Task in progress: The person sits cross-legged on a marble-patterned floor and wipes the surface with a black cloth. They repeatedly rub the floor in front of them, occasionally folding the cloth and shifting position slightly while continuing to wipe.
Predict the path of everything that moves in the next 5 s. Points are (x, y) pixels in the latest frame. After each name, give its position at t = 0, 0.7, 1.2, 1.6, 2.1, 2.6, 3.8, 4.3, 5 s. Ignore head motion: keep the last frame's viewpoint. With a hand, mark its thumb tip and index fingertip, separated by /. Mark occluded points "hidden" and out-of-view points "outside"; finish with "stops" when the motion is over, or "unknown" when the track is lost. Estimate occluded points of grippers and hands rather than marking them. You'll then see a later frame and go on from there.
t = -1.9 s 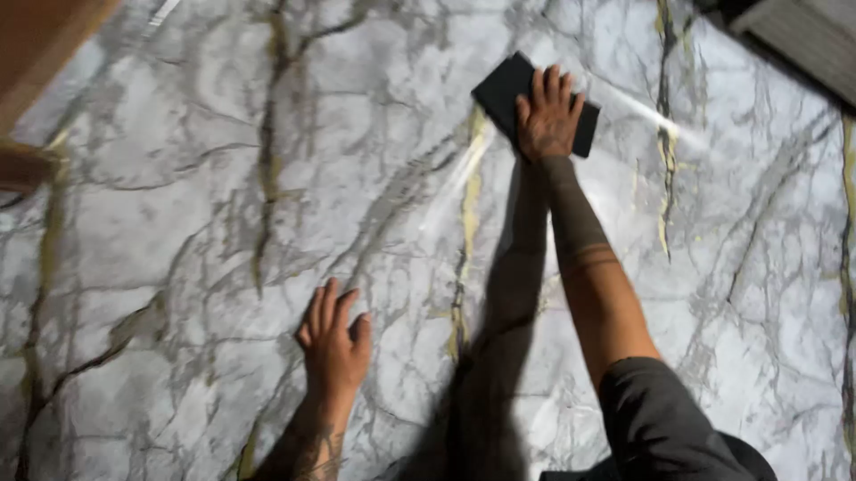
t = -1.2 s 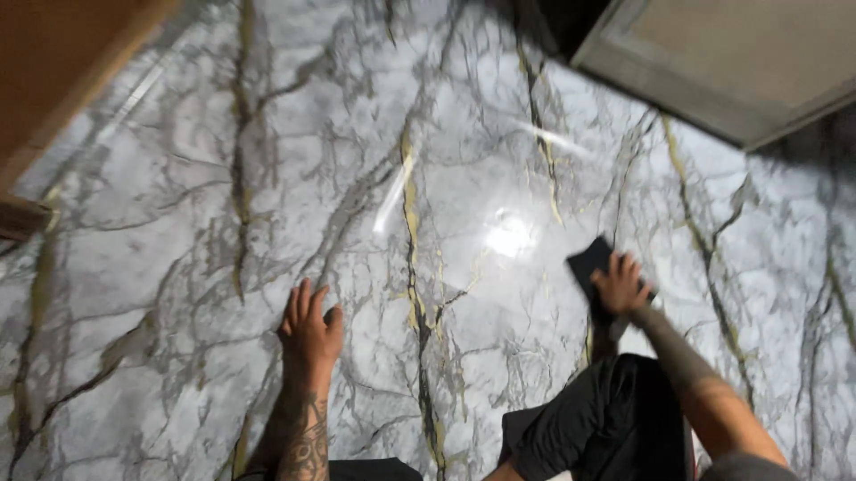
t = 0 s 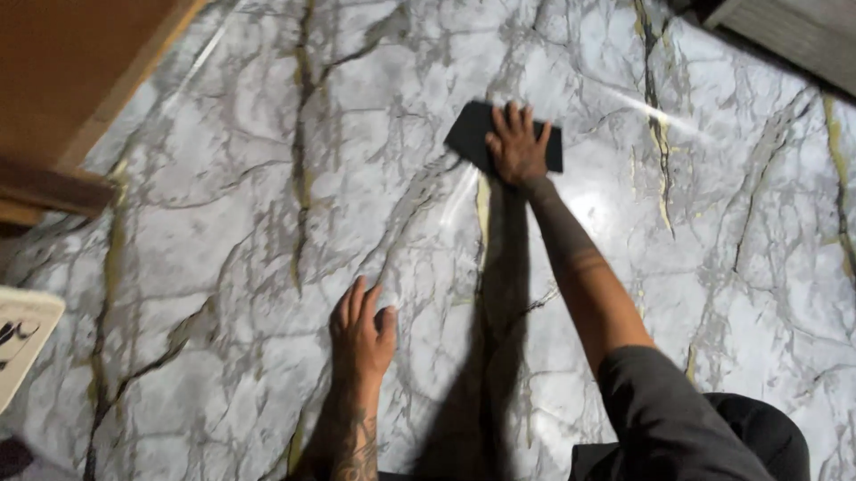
black cloth: (500, 139) (760, 255) (574, 376) (438, 399) (466, 176) (617, 111) (441, 342) (487, 136) (756, 229)
left hand: (390, 310)/(378, 289) (380, 303)/(371, 286) (399, 313)/(389, 290) (393, 299)/(380, 281) (399, 310)/(383, 289) (405, 295)/(394, 277) (392, 301)/(387, 278) (404, 297)/(399, 279) (403, 298)/(401, 280)
right hand: (486, 136)/(493, 109) (755, 249)/(778, 226) (550, 399)/(561, 350) (406, 413)/(401, 375) (448, 171)/(463, 142) (619, 114)/(612, 98) (417, 352)/(411, 316) (473, 125)/(488, 96) (750, 215)/(779, 200)

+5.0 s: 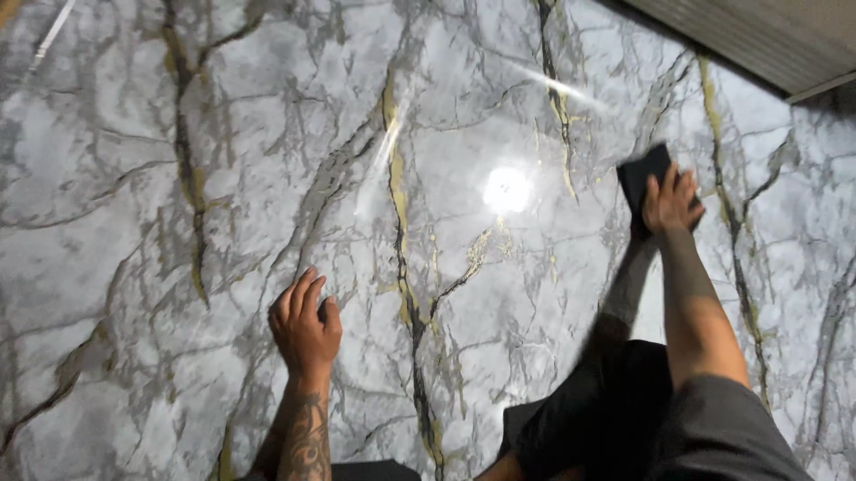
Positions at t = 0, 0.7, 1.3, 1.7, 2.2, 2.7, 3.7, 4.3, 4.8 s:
black cloth: (655, 190) (419, 372) (409, 129) (538, 83) (627, 275) (434, 361) (560, 104) (543, 331) (379, 317)
left hand: (329, 298)/(325, 280) (327, 301)/(316, 285) (327, 305)/(309, 280) (315, 299)/(311, 281) (319, 318)/(311, 299) (332, 297)/(323, 280) (320, 296)/(308, 273) (336, 297)/(320, 278) (323, 294)/(311, 274)
right hand: (649, 178)/(673, 161) (399, 396)/(391, 350) (395, 126)/(404, 93) (528, 74)/(543, 49) (610, 266)/(641, 241) (415, 387)/(405, 340) (555, 98)/(570, 73) (525, 354)/(528, 308) (339, 343)/(328, 314)

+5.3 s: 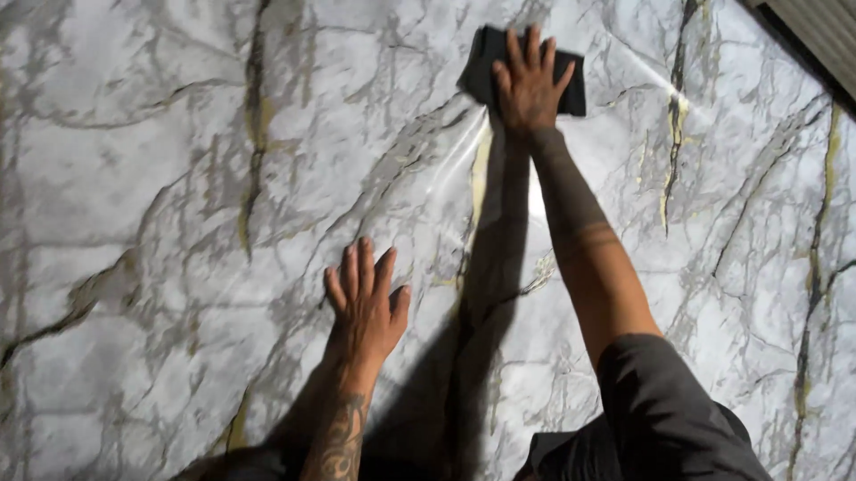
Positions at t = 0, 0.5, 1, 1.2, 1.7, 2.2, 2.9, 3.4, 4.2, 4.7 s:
black cloth: (522, 75) (738, 236) (509, 374) (431, 347) (516, 122) (692, 121) (527, 379) (431, 244) (707, 160) (605, 345)
left hand: (408, 289)/(392, 249) (406, 286)/(391, 249) (400, 290)/(392, 260) (393, 285)/(384, 257) (407, 293)/(400, 264) (405, 287)/(401, 255) (397, 280)/(389, 256) (376, 281)/(361, 249) (357, 269)/(354, 244) (365, 271)/(340, 233)
right hand: (496, 64)/(510, 29) (726, 219)/(753, 201) (473, 401)/(475, 355) (388, 377)/(381, 334) (480, 112)/(505, 78) (670, 97)/(702, 78) (482, 411)/(497, 355) (387, 253)/(399, 210) (681, 133)/(716, 121) (558, 346)/(595, 312)

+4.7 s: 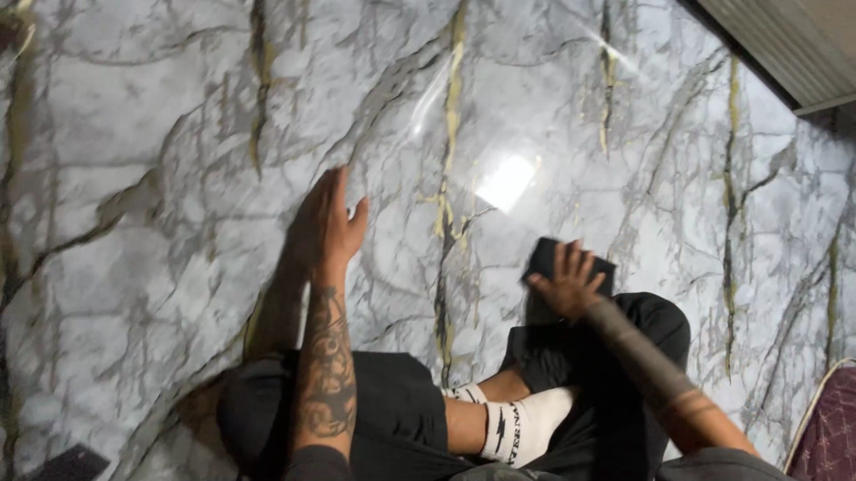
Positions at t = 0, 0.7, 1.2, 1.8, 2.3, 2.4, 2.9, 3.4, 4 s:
black cloth: (568, 273) (432, 113) (570, 46) (600, 259) (401, 263) (401, 227) (490, 21) (665, 164) (461, 308)
left hand: (362, 197)/(339, 163) (359, 193)/(343, 172) (350, 191)/(338, 166) (353, 201)/(341, 175) (347, 187)/(338, 173) (347, 187)/(336, 171) (358, 190)/(348, 171) (353, 189)/(346, 171) (351, 192)/(337, 172)
right hand: (530, 280)/(558, 245) (390, 121)/(402, 83) (538, 28)/(559, 21) (565, 250)/(600, 230) (372, 291)/(359, 258) (366, 249)/(356, 213) (461, 16)/outside (649, 145)/(672, 130) (431, 347)/(429, 297)

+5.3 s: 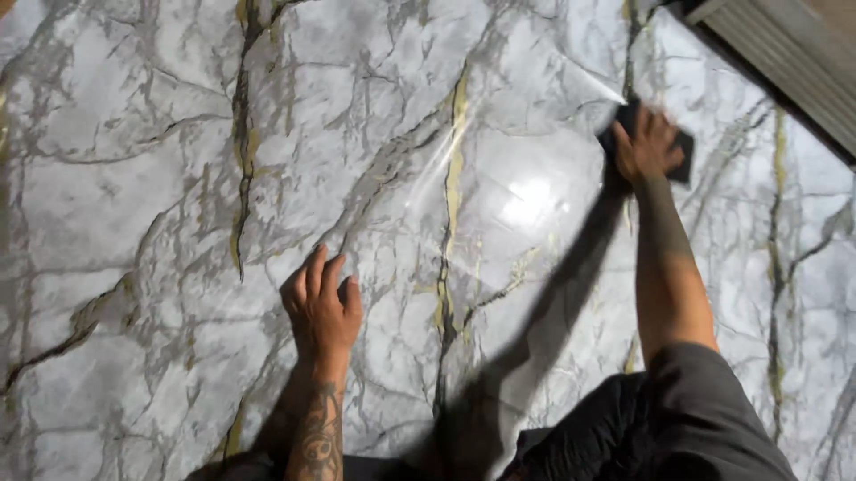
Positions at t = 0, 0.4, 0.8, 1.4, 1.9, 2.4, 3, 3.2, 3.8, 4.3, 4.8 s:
black cloth: (645, 142) (629, 314) (511, 387) (556, 357) (526, 370) (507, 370) (507, 364) (495, 380) (479, 414) (482, 392) (425, 401)
left hand: (350, 279)/(343, 258) (359, 300)/(349, 275) (370, 342)/(331, 318) (355, 358)/(311, 343) (349, 364)/(304, 356) stops
right hand: (614, 124)/(643, 105) (588, 299)/(631, 280) (467, 417)/(474, 370) (511, 376)/(530, 330) (486, 399)/(490, 347) (473, 400)/(466, 355) (474, 392)/(469, 348) (465, 424)/(452, 374) (462, 462)/(442, 416) (461, 397)/(465, 349) (404, 417)/(388, 368)

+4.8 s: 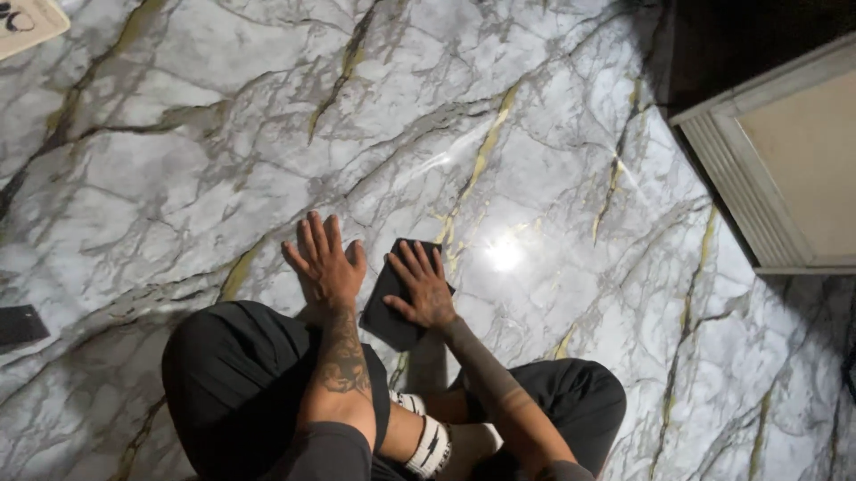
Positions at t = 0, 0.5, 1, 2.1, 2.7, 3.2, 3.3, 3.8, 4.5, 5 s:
black cloth: (405, 294) (410, 276) (395, 284) (444, 159) (589, 165) (580, 300) (539, 310) (455, 316) (454, 319) (446, 335)
left hand: (357, 241)/(333, 217) (354, 237)/(333, 216) (350, 238)/(334, 215) (386, 242)/(373, 213) (385, 247)/(374, 216) (388, 245)/(378, 217) (387, 247)/(378, 218) (409, 283)/(404, 256) (400, 303)/(396, 277) (424, 297)/(416, 277)
right hand: (383, 302)/(388, 256) (387, 269)/(397, 236) (361, 296)/(368, 255) (422, 140)/(448, 117) (575, 148)/(598, 130) (549, 291)/(574, 263) (510, 319)/(527, 277) (428, 332)/(425, 315) (482, 315)/(488, 309) (441, 398)/(438, 385)

